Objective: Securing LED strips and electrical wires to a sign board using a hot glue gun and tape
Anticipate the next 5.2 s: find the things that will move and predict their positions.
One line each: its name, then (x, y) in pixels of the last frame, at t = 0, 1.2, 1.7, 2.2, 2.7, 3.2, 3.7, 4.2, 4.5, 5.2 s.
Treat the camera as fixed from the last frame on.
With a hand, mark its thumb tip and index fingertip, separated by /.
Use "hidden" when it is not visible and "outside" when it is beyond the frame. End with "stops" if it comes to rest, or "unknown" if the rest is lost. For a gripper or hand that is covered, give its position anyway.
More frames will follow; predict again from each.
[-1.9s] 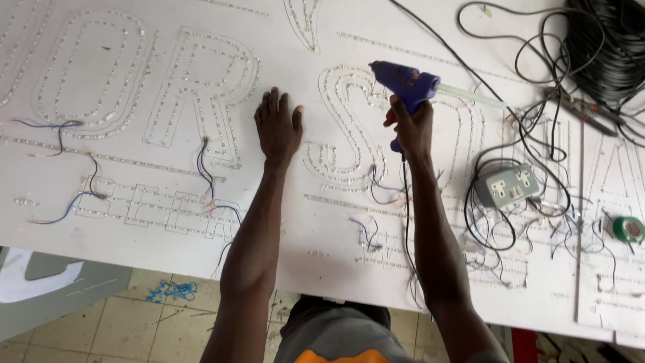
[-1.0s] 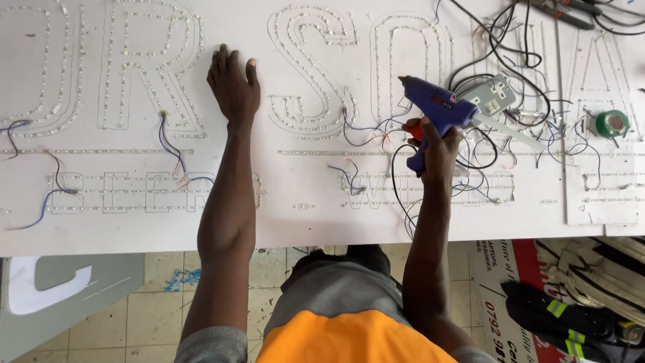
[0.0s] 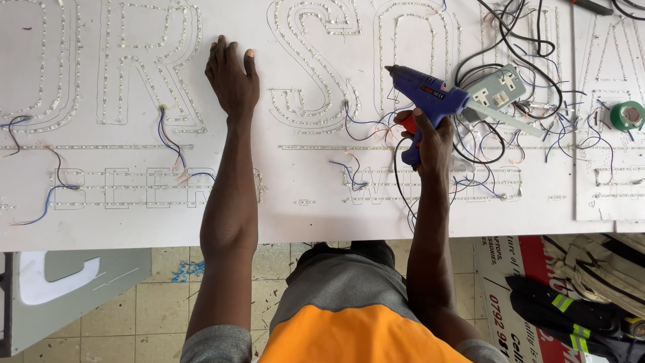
blue hot glue gun: (429, 96) (431, 107) (462, 123) (478, 132) (479, 154) (477, 155) (456, 150) (402, 153) (384, 163) (355, 208)
left hand: (248, 50)/(236, 44) (247, 50)/(236, 46) (247, 52)/(238, 47) (243, 50)/(239, 49) (257, 65)/(243, 53) (258, 68)/(246, 58) unknown
right hand: (416, 110)/(414, 106) (417, 123)/(407, 127) (443, 138)/(434, 138) (460, 144)/(453, 144) (465, 168)/(456, 160) (464, 169)/(454, 164) (445, 168)/(438, 159) (393, 171)/(388, 158) (377, 184)/(371, 173) (341, 226)/(359, 235)

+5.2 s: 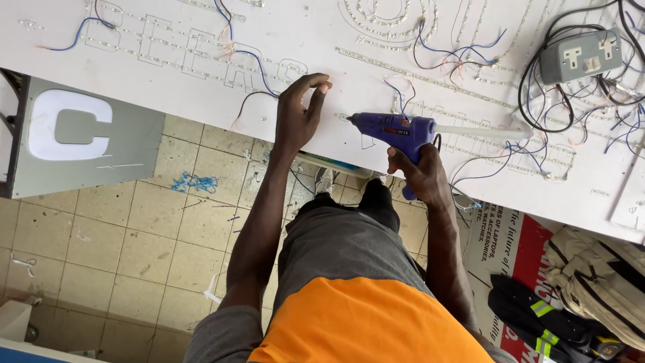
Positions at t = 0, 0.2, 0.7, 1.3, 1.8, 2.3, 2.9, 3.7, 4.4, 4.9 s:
blue hot glue gun: (399, 132) (401, 130) (396, 137) (412, 120) (442, 112) (558, 140) (639, 158) outside (638, 140) outside
loose blue wire offcut: (489, 44) (489, 44) (489, 44) (489, 44) (489, 44) (489, 44) (489, 44) (486, 49) (518, 142) (557, 145)
left hand: (323, 87)/(331, 78) (320, 88)/(326, 81) (324, 91)/(331, 85) (319, 103)/(326, 97) (340, 122)/(347, 115) (414, 135)/(421, 127) (480, 95)/(495, 73) (457, 54)/(465, 57) (496, 144)/(500, 142) (545, 140)/(540, 140)
right hand: (380, 145)/(392, 163) (384, 148)/(390, 169) (380, 155)/(388, 177) (391, 137)/(395, 151) (431, 128)/(424, 127) (544, 159)/(533, 146) (628, 174)/(609, 162) outside (633, 160)/(610, 153) outside/(638, 171)

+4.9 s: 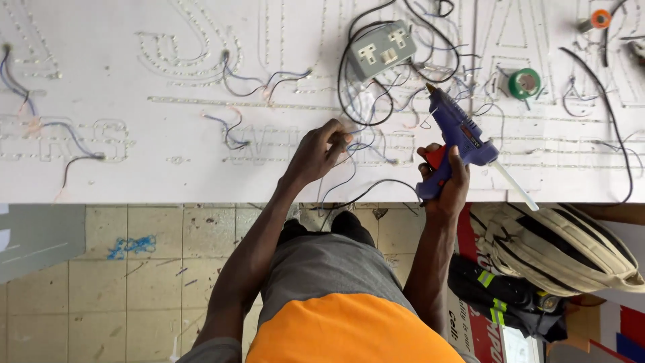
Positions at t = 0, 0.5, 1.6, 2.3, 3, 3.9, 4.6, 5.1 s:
blue hot glue gun: (461, 133) (575, 123) (544, 127) (540, 112) (587, 128) (379, 119) (348, 91) (321, 74)
gray double socket box: (381, 50) (381, 50) (399, 59) (482, 81) stops
small clear plastic bag: (360, 101) (360, 101) (360, 101) (360, 101) (483, 44) (476, 45) stops
loose blue wire offcut: (361, 141) (494, 110) hidden hidden hidden hidden hidden hidden
left hand: (349, 139)/(348, 139) (482, 117)/(479, 119) (395, 80)/(374, 47) (433, 112)/(440, 77) (473, 74)/(475, 26) (280, 94)/(279, 76) (252, 125)/(250, 131) (289, 104)/(280, 76)
right hand: (455, 149)/(447, 144) (564, 139)/(549, 128) (538, 145)/(523, 137) (534, 135)/(521, 124) (568, 142)/(550, 136) (368, 129)/(357, 132) (338, 104)/(330, 111) (321, 84)/(318, 89)

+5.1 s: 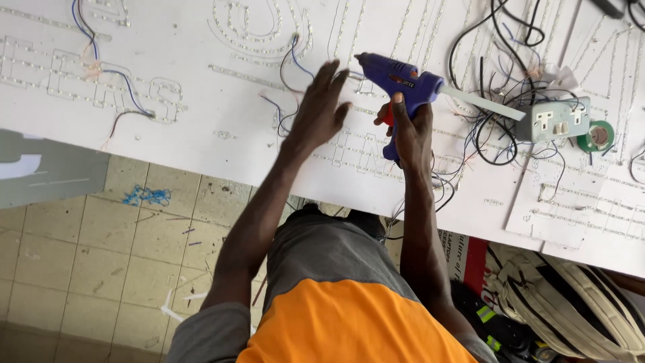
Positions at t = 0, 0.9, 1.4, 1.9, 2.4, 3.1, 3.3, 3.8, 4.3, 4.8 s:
blue hot glue gun: (399, 81) (382, 64) (380, 66) (392, 73) (426, 78) (407, 6) outside outside outside outside
left hand: (350, 100)/(349, 70) (346, 109)/(345, 86) (347, 107)/(344, 85) (346, 109)/(344, 88) outside outside outside outside outside outside
right hand: (398, 91)/(389, 94) (373, 83)/(376, 86) (369, 83)/(371, 91) (380, 90)/(385, 97) (414, 86)/(398, 93) (405, 10)/(389, 32) outside/(388, 19) outside/(378, 12) (386, 7)/(387, 22) outside

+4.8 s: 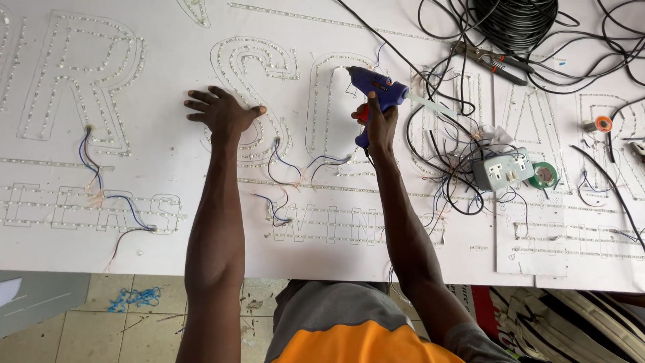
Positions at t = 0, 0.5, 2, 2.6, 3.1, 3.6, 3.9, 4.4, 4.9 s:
blue hot glue gun: (379, 88) (381, 77) (367, 81) (367, 85) (393, 89) (377, 123) (370, 127) (369, 129) (390, 128)
right hand: (370, 91)/(370, 96) (372, 80)/(375, 85) (360, 85)/(361, 93) (357, 94)/(361, 92) (380, 97)/(383, 97) (378, 130)/(371, 134) (363, 136)/(367, 152) (360, 138)/(365, 151) (381, 139)/(385, 160)

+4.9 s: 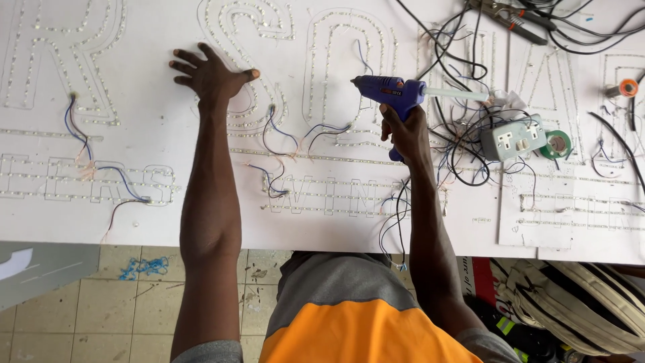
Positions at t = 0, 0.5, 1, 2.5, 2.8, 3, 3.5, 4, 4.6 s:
blue hot glue gun: (392, 93) (439, 118) (512, 125) (434, 140) (433, 130) (421, 110) (412, 101) (411, 100) (424, 101)
left hand: (259, 73)/(195, 43) (275, 68)/(238, 27) (448, 109)/(446, 110) (301, 85)/(294, 79) (301, 84)/(294, 79) (297, 87)/(295, 85) (295, 86)/(296, 80) (298, 85)/(298, 82) (296, 84)/(299, 85)
right hand: (382, 105)/(386, 129) (438, 125)/(414, 139) (517, 142)/(494, 133) (426, 148)/(415, 148) (426, 139)/(417, 135) (411, 120)/(405, 129) (398, 111)/(397, 120) (395, 111)/(395, 116) (408, 113)/(404, 119)

